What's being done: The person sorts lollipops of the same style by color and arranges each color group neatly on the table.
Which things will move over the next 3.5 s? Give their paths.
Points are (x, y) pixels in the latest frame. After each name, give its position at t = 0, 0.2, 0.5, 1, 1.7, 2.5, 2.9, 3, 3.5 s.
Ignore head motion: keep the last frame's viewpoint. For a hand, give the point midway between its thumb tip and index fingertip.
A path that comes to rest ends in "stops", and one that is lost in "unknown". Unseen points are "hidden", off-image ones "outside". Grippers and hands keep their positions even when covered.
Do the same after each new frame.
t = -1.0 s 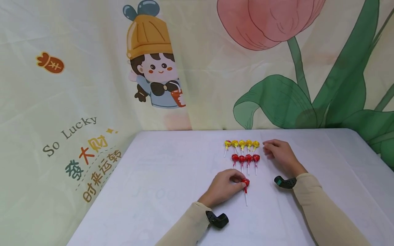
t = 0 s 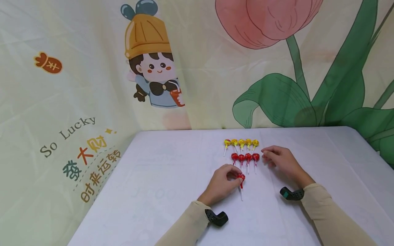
red lollipop: (241, 178) (240, 177) (236, 170) (231, 164) (224, 159) (226, 156) (227, 155) (227, 155) hidden
left hand: (231, 175) (229, 174) (225, 167) (221, 160) (214, 155) (217, 153) stops
right hand: (251, 150) (252, 152) (255, 152) (261, 150) stops

